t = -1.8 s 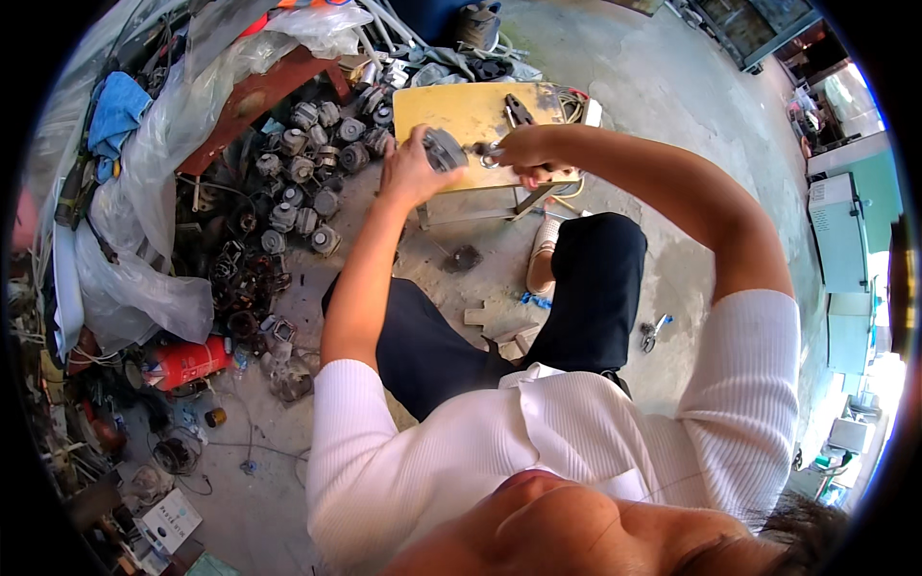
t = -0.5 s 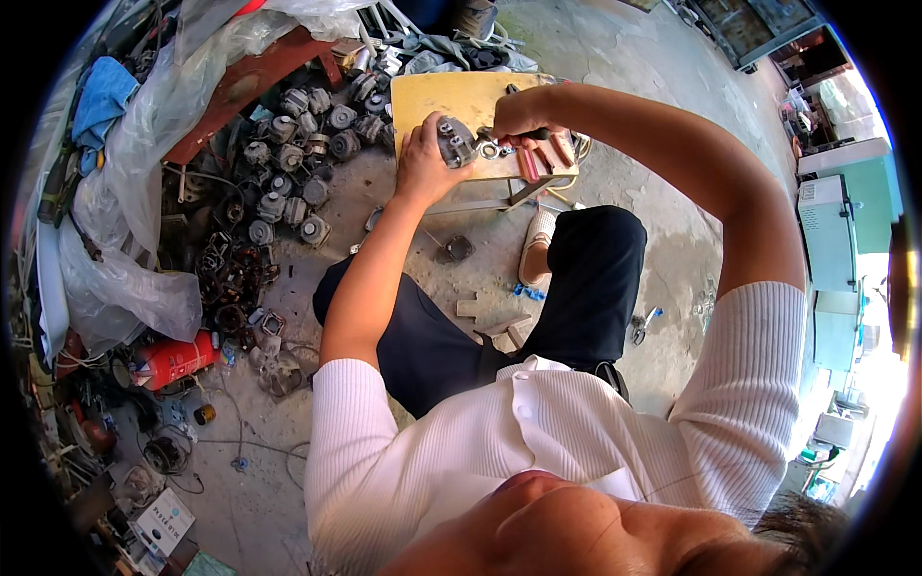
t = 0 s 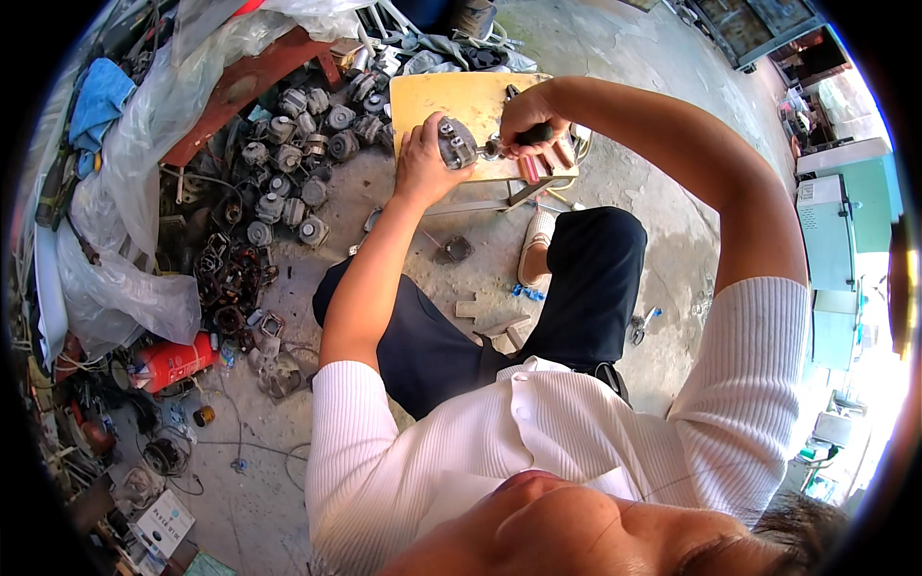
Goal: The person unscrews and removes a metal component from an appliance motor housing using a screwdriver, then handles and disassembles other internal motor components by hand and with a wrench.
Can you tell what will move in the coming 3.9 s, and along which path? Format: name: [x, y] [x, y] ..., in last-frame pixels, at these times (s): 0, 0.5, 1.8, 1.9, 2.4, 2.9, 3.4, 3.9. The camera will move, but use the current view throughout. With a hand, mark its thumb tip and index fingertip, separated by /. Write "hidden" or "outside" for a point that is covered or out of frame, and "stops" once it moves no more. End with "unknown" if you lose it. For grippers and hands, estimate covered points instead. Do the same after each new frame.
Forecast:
black-handled ratchet wrench: [520, 140] [520, 145] [519, 148] [519, 153] [517, 147] [505, 133] [505, 145] [503, 152]
left hand: [471, 165]/[442, 114] [467, 164]/[442, 114] [473, 167]/[442, 117] [473, 167]/[443, 118] [470, 164]/[440, 117] [471, 137]/[449, 113] stops
right hand: [506, 153]/[504, 155] [500, 149]/[504, 157] [508, 157]/[514, 164] [522, 163]/[523, 163] [504, 157]/[512, 161] [492, 143]/[495, 148] [488, 147]/[498, 158] [513, 156]/[510, 162]

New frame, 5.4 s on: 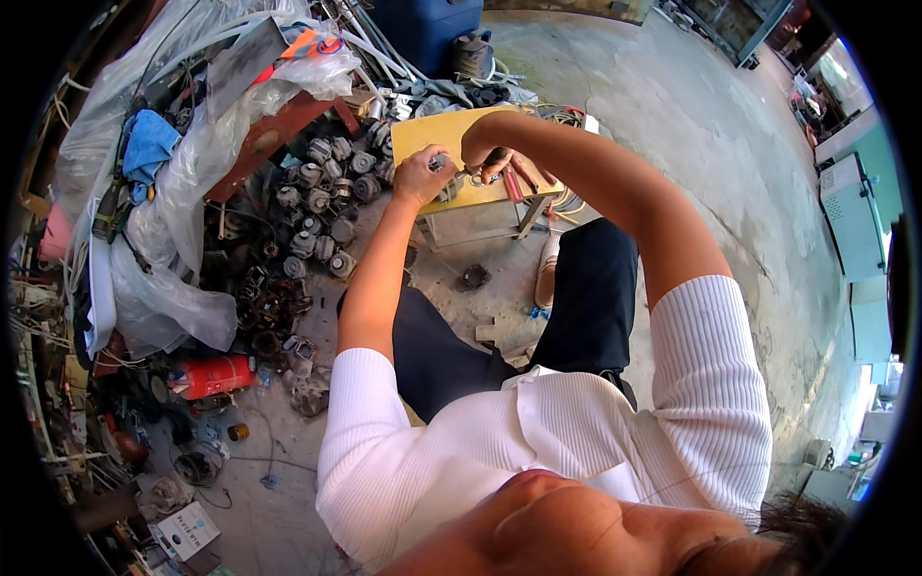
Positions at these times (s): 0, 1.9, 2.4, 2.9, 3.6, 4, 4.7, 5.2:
black-handled ratchet wrench: [487, 160] [509, 157] [513, 172] [512, 165] [509, 164] [513, 170] [511, 182] [513, 182]
left hand: [453, 162]/[444, 151] [473, 188]/[445, 143] [472, 190]/[446, 143] unknown
right hand: [473, 173]/[480, 176] [487, 170]/[490, 166] [493, 177]/[500, 179] [495, 172]/[497, 176] [489, 173]/[494, 173] [489, 175]/[506, 185] [509, 190]/[517, 190] [506, 190]/[508, 184]

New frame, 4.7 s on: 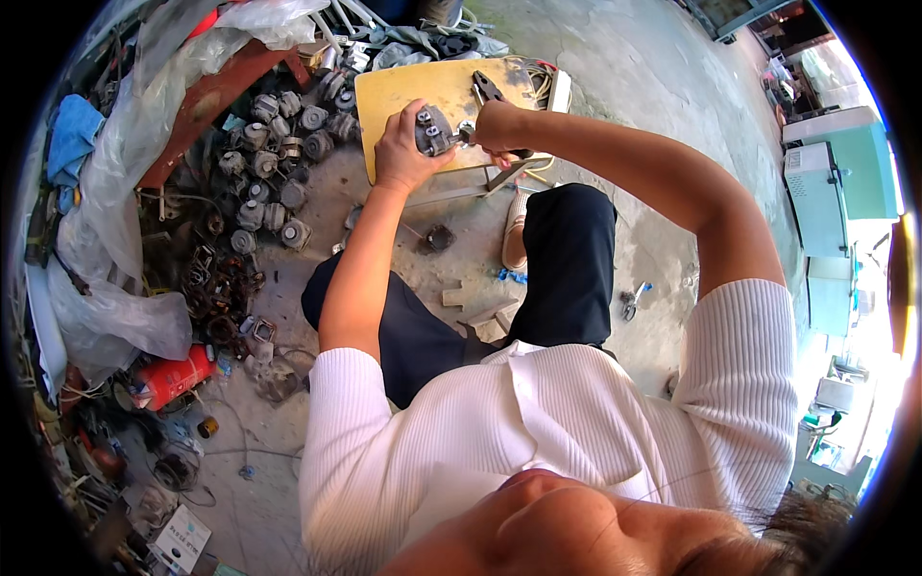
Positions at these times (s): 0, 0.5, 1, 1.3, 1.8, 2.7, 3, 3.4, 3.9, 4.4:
gray metal appliance motor: [432, 132] [444, 130] [456, 121] [451, 126] [450, 128] [451, 132] [447, 133] [440, 133] [456, 132] [465, 130]
black-handled ratchet wrench: [498, 143] [497, 140] [516, 111] [516, 123] [494, 99] [524, 168] [504, 169] [501, 140] [499, 113] [490, 78]
left hand: [465, 147]/[437, 99] [467, 142]/[439, 94] [468, 140]/[437, 91] [467, 145]/[441, 95] [468, 150]/[451, 94] [453, 157]/[433, 101] [463, 166]/[423, 109] [457, 163]/[418, 111] [470, 161]/[428, 105] [478, 155]/[444, 108]
right hand: [495, 152]/[504, 151] [489, 150]/[491, 142] [492, 126]/[503, 126] [499, 128]/[511, 133] [503, 105]/[509, 110] [515, 157]/[505, 146] [498, 157]/[492, 147] [491, 132]/[485, 123] [481, 108]/[481, 114] [485, 98]/[484, 100]

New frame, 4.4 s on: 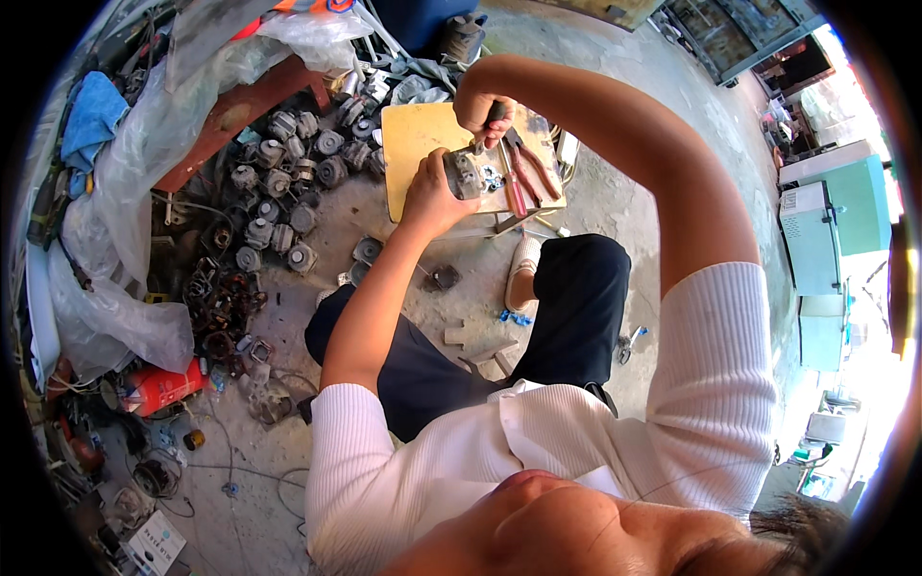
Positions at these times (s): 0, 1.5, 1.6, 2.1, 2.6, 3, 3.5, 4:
black-handled ratchet wrench: [490, 124] [501, 156] [483, 157] [478, 171] [481, 171] [485, 123] [480, 169] [495, 142]
right hand: [485, 143]/[483, 145] [488, 169]/[491, 168] [483, 170]/[486, 171] [480, 183]/[472, 155] [482, 174]/[474, 161] [476, 134]/[479, 135] [486, 197]/[478, 160] [478, 150]/[484, 153]

